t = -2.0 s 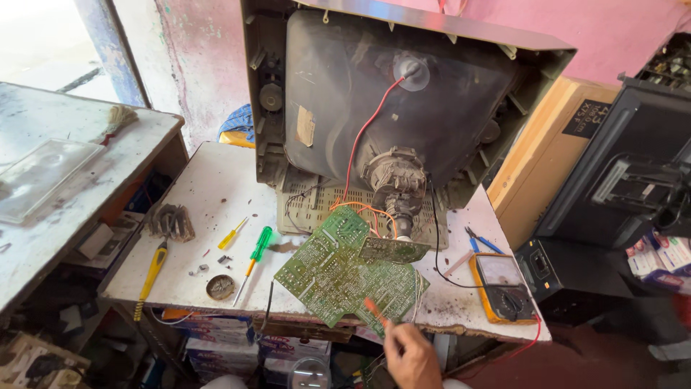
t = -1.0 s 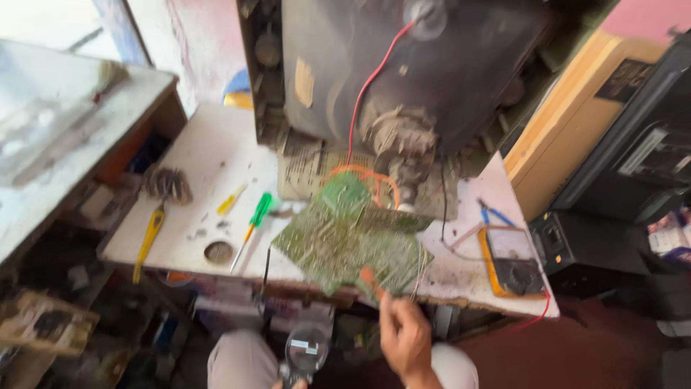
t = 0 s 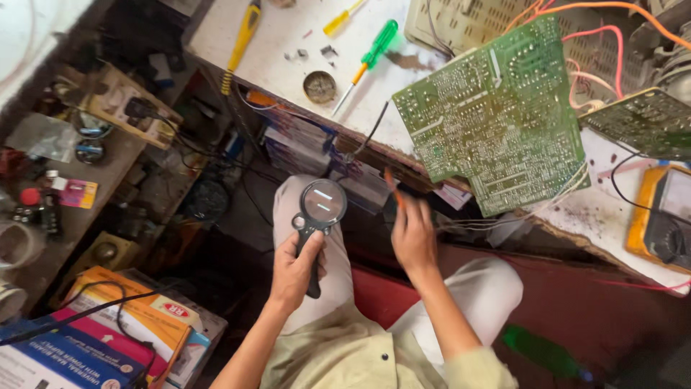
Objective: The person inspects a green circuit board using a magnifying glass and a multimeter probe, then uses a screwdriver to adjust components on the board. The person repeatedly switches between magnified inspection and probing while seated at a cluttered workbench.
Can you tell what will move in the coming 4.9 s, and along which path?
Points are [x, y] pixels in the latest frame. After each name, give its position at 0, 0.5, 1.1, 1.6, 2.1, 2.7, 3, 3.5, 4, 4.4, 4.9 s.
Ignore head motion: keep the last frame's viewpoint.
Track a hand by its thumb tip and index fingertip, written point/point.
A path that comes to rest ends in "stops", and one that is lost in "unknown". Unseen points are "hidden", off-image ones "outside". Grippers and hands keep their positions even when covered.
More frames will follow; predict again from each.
black magnifying glass: [315, 225] [312, 240] [318, 244] [349, 232] [343, 236] [353, 236] [353, 239] [337, 224] [344, 234] [343, 239] [298, 250]
orange-handled brush: [394, 189] [382, 167] [370, 171] [384, 179] hidden hidden hidden hidden hidden hidden hidden
blue-handled wire cutters: [684, 147] [684, 147] [684, 147] [684, 147] [684, 147] [684, 147] [684, 147] [684, 147] outside [427, 292] hidden
metal tweezers: hidden hidden hidden hidden hidden hidden [588, 172] [526, 212] [464, 252] [413, 285] hidden
left hand: [318, 236]/[322, 247] [311, 254]/[316, 264] [317, 254]/[321, 268] [347, 244]/[347, 257] [340, 248]/[341, 262] [350, 238]/[351, 252] [354, 235]/[359, 249] [347, 216]/[353, 229] [341, 239]/[345, 251] [344, 246]/[345, 262] [302, 256]/[310, 269]
right hand: [402, 208]/[401, 195] [391, 168]/[393, 164] [390, 158]/[397, 155] [402, 149]/[410, 143] [414, 156]/[419, 157] [647, 163]/[644, 178] [629, 149]/[648, 146] outside outside [433, 295]/[434, 287] [385, 166]/[393, 158]

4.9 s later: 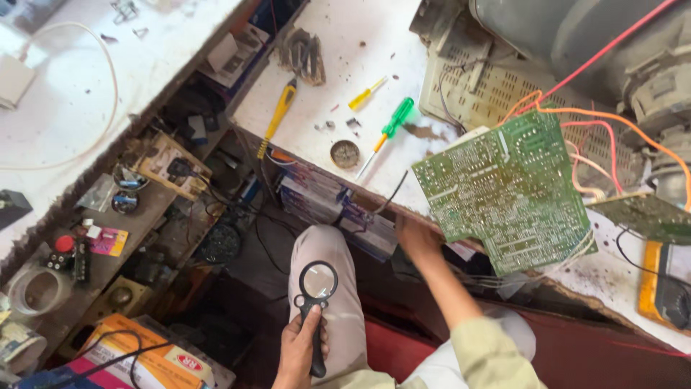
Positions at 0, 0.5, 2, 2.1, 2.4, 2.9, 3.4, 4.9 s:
black magnifying glass: [314, 303] [314, 296] [301, 246] [303, 211] [358, 55] [372, 57] stops
left hand: [317, 307]/[323, 321] [316, 297]/[324, 314] [317, 270]/[309, 265] [316, 239]/[305, 228] [356, 76]/[343, 72] [407, 214]/[407, 193] [420, 335]/[426, 285] [370, 274]/[371, 317]
right hand: [397, 219]/[404, 210] [368, 136]/[381, 122] [404, 254]/[405, 241] [405, 270]/[405, 258] [437, 331]/[438, 321] [427, 317]/[424, 308] [556, 363]/[454, 309] [407, 317]/[406, 310]

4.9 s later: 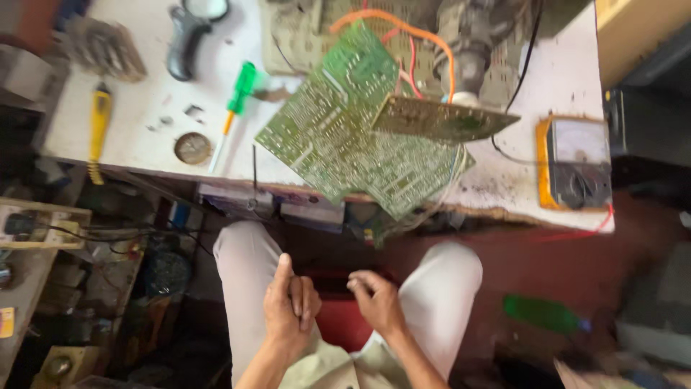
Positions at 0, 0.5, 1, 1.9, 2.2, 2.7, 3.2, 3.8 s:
small green button board with wires: [376, 232] [376, 232] [376, 232] [398, 229] [393, 230] [375, 232] stops
left hand: [281, 260]/[292, 303] [297, 274]/[312, 295] [329, 247]/[332, 258] [392, 220]/[398, 220] [386, 225]/[389, 228] [357, 218]/[363, 228] [361, 217]/[364, 225] [367, 218]/[366, 223]
right hand: [353, 283]/[353, 276] [329, 293]/[336, 277] [302, 305]/[311, 290] [327, 306]/[336, 274] [342, 292]/[348, 274] [356, 268]/[356, 262] [341, 284]/[341, 274] [340, 280]/[339, 268]

